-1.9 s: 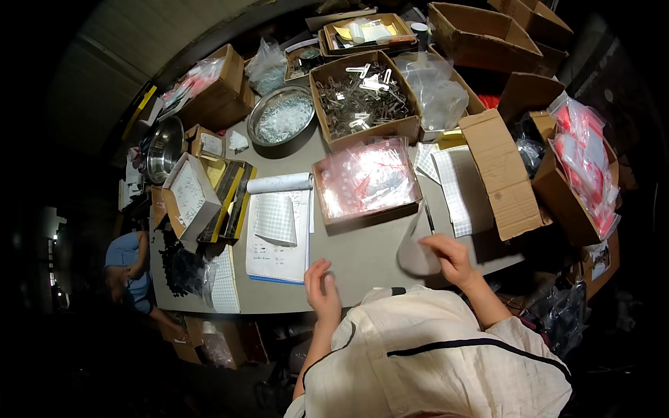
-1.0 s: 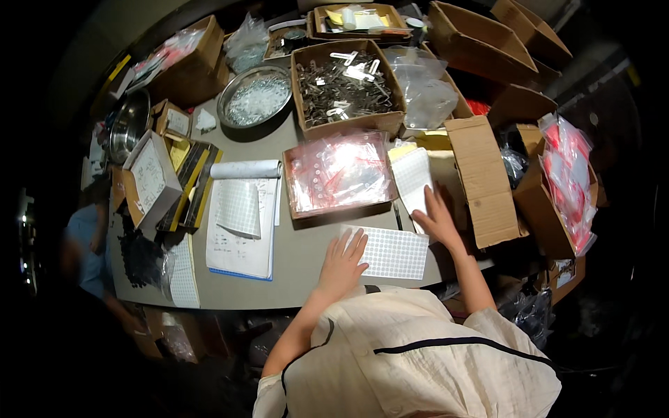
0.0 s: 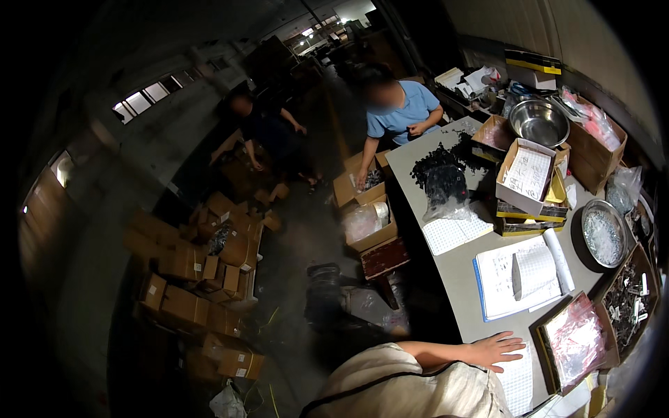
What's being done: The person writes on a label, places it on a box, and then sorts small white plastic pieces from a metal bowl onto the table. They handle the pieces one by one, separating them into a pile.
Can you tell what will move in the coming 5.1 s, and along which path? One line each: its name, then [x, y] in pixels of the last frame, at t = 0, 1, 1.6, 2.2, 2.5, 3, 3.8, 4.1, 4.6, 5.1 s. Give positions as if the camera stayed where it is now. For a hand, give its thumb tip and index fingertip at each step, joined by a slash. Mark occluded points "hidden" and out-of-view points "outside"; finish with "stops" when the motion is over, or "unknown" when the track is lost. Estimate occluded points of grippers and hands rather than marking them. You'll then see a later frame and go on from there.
black marker: hidden hidden [534, 363] [518, 326] [504, 323] [499, 370] [502, 404] [510, 401] [519, 396] [515, 377]
black marker cap: hidden hidden [520, 357] [500, 332] [486, 315] [481, 349] [498, 375] [486, 364] [488, 300] hidden
left hand: [498, 372]/[521, 353] [510, 370]/[528, 343] [510, 363]/[510, 354] [493, 324]/[485, 320] [481, 302]/[463, 316] [489, 337]/[461, 340] [487, 374]/[493, 364] [492, 356]/[471, 348] [493, 308]/[491, 299] [484, 358]/[492, 350]
right hand: [553, 362]/[561, 360] [531, 359]/[534, 360] [531, 346]/[529, 351] [506, 299]/[501, 310] [505, 308]/[494, 318] [497, 353]/[487, 356] [508, 387]/[501, 383] [501, 374]/[493, 373] [520, 386]/[526, 382] [519, 369]/[522, 367]

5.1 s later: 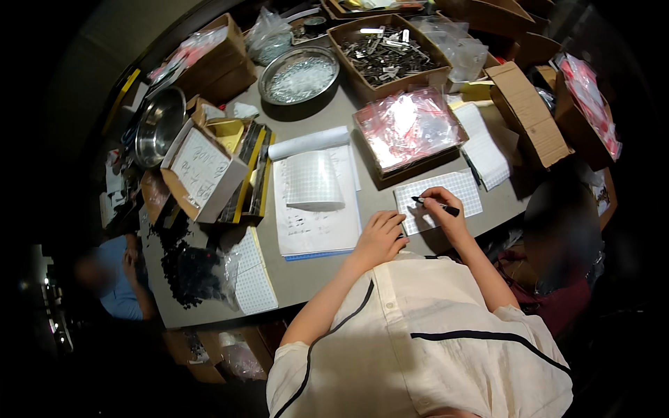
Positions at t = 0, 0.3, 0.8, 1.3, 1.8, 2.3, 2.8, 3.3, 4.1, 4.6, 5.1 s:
black marker: [436, 205] [424, 205] [417, 203] [425, 201] [422, 206] [433, 197] [435, 197] [433, 202] [440, 199] stops
right hand: [427, 202]/[424, 197] [414, 203]/[416, 198] [408, 203]/[411, 200] [413, 199]/[416, 197] [414, 204]/[417, 202] [425, 194]/[427, 194] [426, 192]/[429, 192] [424, 200]/[428, 198] [433, 194]/[435, 193] [435, 194]/[437, 194] [434, 197]/[437, 199]

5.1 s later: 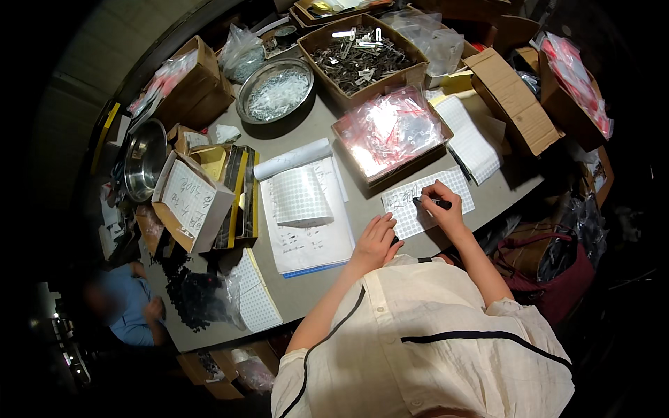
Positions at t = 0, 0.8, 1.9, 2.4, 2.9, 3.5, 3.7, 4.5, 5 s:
black marker: [432, 202] [444, 197] [452, 193] [453, 193] [463, 189] [461, 191] [458, 197] [427, 222] [426, 219]
right hand: [424, 198]/[427, 199] [435, 193]/[436, 192] [444, 190]/[446, 189] [446, 191]/[447, 190] [456, 184]/[457, 183] [455, 186]/[455, 186] [450, 191]/[450, 192] [418, 221]/[420, 215] [417, 217]/[421, 209]

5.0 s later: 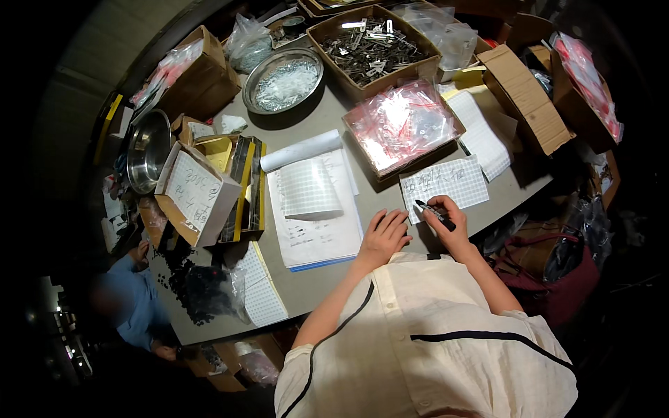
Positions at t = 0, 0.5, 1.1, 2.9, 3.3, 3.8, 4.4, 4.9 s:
black marker: [436, 214] [436, 214] [442, 208] [446, 208] [447, 205] [451, 203] [462, 197] [464, 202]
right hand: [427, 213]/[431, 204] [426, 212]/[429, 208] [434, 205]/[436, 202] [438, 206]/[442, 204] [439, 203]/[442, 202] [446, 200]/[447, 197] [454, 194]/[456, 193] [457, 199]/[458, 196]

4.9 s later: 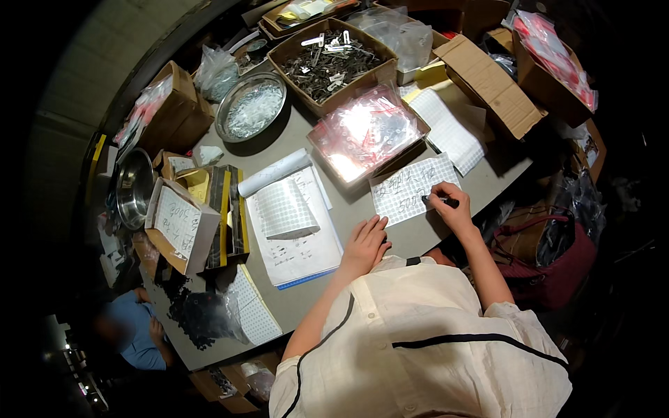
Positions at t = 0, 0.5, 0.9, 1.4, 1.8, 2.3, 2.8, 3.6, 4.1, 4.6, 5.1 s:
black marker: [440, 201] [430, 207] [411, 224] [411, 218] [413, 219] [383, 260] [391, 243] [401, 220] hidden hidden hidden
black marker cap: hidden [379, 234] [379, 236] [393, 237] [397, 239] hidden hidden [382, 223] hidden hidden hidden
curled gridded label sheet: [285, 210] [285, 210] [285, 210] [285, 210] [285, 210] [285, 210] [285, 210] [285, 210] [285, 210] [282, 207] [358, 200]
left hand: [388, 245]/[382, 238] [383, 240]/[381, 228] [386, 243]/[381, 229] [387, 242]/[384, 248] [385, 239]/[392, 262] [378, 265]/[382, 271] [403, 288]/[398, 240] [326, 251]/[325, 236] [320, 250]/[313, 236] [287, 224]/[294, 215] [344, 232]/[343, 209]
right hand: [432, 198]/[433, 195] [418, 203]/[416, 205] [395, 221]/[396, 230] [395, 210]/[396, 230] [389, 214]/[395, 234] [392, 266]/[377, 258] [401, 290]/[379, 281] [407, 229]/[395, 218] [457, 132]/[454, 118] [387, 207]/[376, 194] [397, 196]/[392, 181]

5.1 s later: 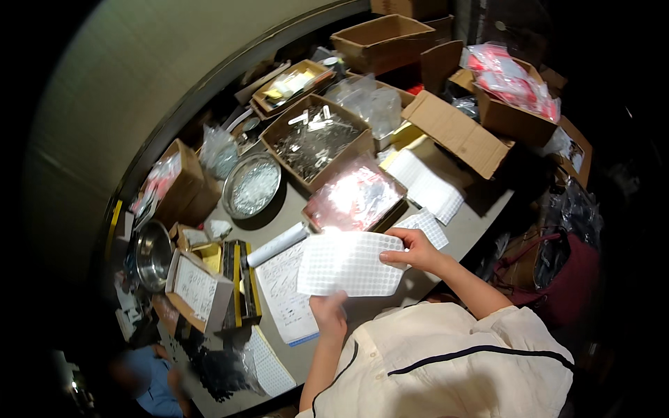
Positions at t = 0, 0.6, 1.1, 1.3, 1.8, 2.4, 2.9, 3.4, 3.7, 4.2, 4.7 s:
curled gridded label sheet: [350, 263] [425, 189] [422, 174] [423, 173] [424, 176] [436, 188] [438, 194] [425, 211] [417, 213] [423, 219] [389, 219]
stack of gridded label sheets: [424, 185] [424, 185] [418, 174] [418, 173] [419, 172] [432, 181] [434, 185] [423, 197] [422, 196] [423, 202] [394, 208]
loose gridded label sheet: hidden [392, 157] [392, 157] [392, 157] [392, 157] [392, 157] [392, 157] [392, 157] [392, 157] [392, 157] [403, 168]
left hand: [340, 292]/[338, 272] [422, 248]/[420, 231] [431, 237]/[420, 225] [438, 225]/[425, 212] [445, 206]/[424, 192] [438, 203]/[417, 191] [439, 204]/[420, 198] [420, 222]/[412, 214] [409, 226]/[406, 219] [419, 229]/[413, 220] [381, 234]/[368, 227]
right hand: [384, 256]/[379, 243] [450, 192]/[456, 173] [428, 198]/[421, 183] [431, 184]/[426, 170] [427, 174]/[425, 149] [456, 173]/[452, 155] [446, 177]/[439, 159] [432, 183]/[424, 185] [428, 186]/[422, 188] [421, 192]/[416, 201] [437, 196]/[435, 189]

